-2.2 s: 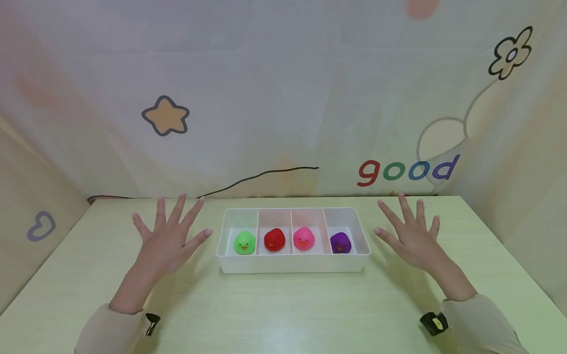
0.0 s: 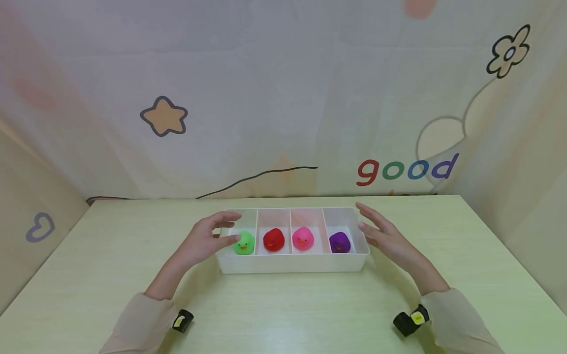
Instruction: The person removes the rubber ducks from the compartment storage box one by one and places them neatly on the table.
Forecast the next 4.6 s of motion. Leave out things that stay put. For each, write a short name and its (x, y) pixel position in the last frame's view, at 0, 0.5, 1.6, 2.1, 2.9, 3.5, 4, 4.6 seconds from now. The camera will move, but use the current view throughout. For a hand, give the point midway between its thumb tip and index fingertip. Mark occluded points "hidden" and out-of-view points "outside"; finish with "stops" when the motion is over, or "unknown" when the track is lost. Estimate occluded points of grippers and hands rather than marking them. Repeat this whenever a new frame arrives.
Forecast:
green rubber duck: (244, 243) (244, 243) (244, 242) (240, 235) (221, 228) (204, 239) (199, 252) (200, 267)
left hand: (247, 224) (253, 234) (252, 236) (248, 230) (227, 223) (213, 232) (208, 244) (209, 258)

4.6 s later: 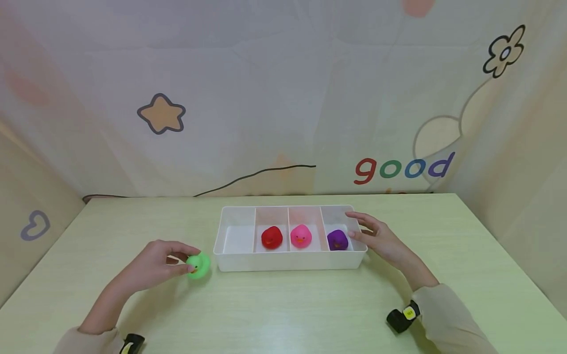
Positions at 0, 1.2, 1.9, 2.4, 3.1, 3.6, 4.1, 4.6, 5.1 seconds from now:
left hand: (208, 256) (211, 262) (215, 250) (234, 238) (262, 229) (273, 226) (280, 229) (279, 234) (280, 235)

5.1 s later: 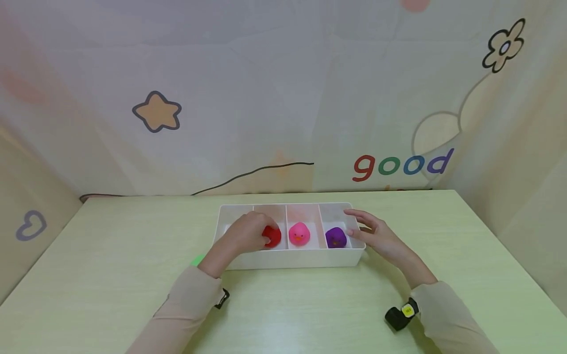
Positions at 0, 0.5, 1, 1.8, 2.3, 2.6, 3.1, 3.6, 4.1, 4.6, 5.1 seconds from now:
red rubber duck: (272, 236) (271, 233) (264, 230) (239, 227) (214, 230) (200, 236) (182, 249) (172, 262) (171, 269) stops
left hand: (278, 233) (277, 230) (272, 226) (248, 222) (223, 225) (209, 230) (191, 242) (183, 253) (183, 259) stops

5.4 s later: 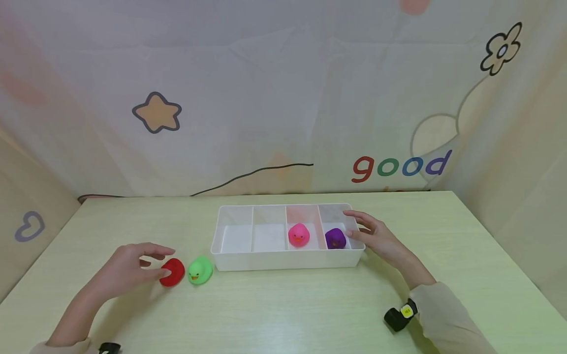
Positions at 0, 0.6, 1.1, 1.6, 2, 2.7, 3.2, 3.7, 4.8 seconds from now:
left hand: (184, 256) (209, 241) (236, 235) (269, 230) (290, 227) (309, 226) (306, 228) (305, 231) (302, 220)

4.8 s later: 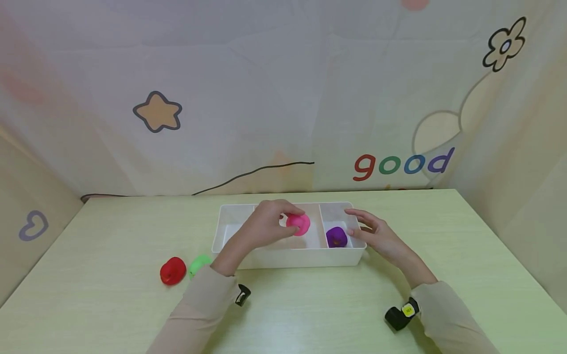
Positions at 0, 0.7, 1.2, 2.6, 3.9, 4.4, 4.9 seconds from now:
pink rubber duck: (298, 224) (267, 215) (235, 217) (160, 247) (148, 269) stops
left hand: (303, 219) (274, 210) (243, 212) (170, 239) (163, 261) (162, 262) (162, 251)

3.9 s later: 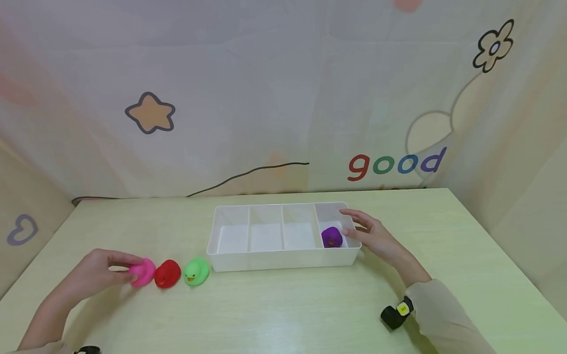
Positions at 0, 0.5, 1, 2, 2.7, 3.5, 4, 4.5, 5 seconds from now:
left hand: (156, 263) (156, 264) (156, 254) (206, 234) (251, 223) (304, 223) (326, 224) (337, 227) (336, 233)

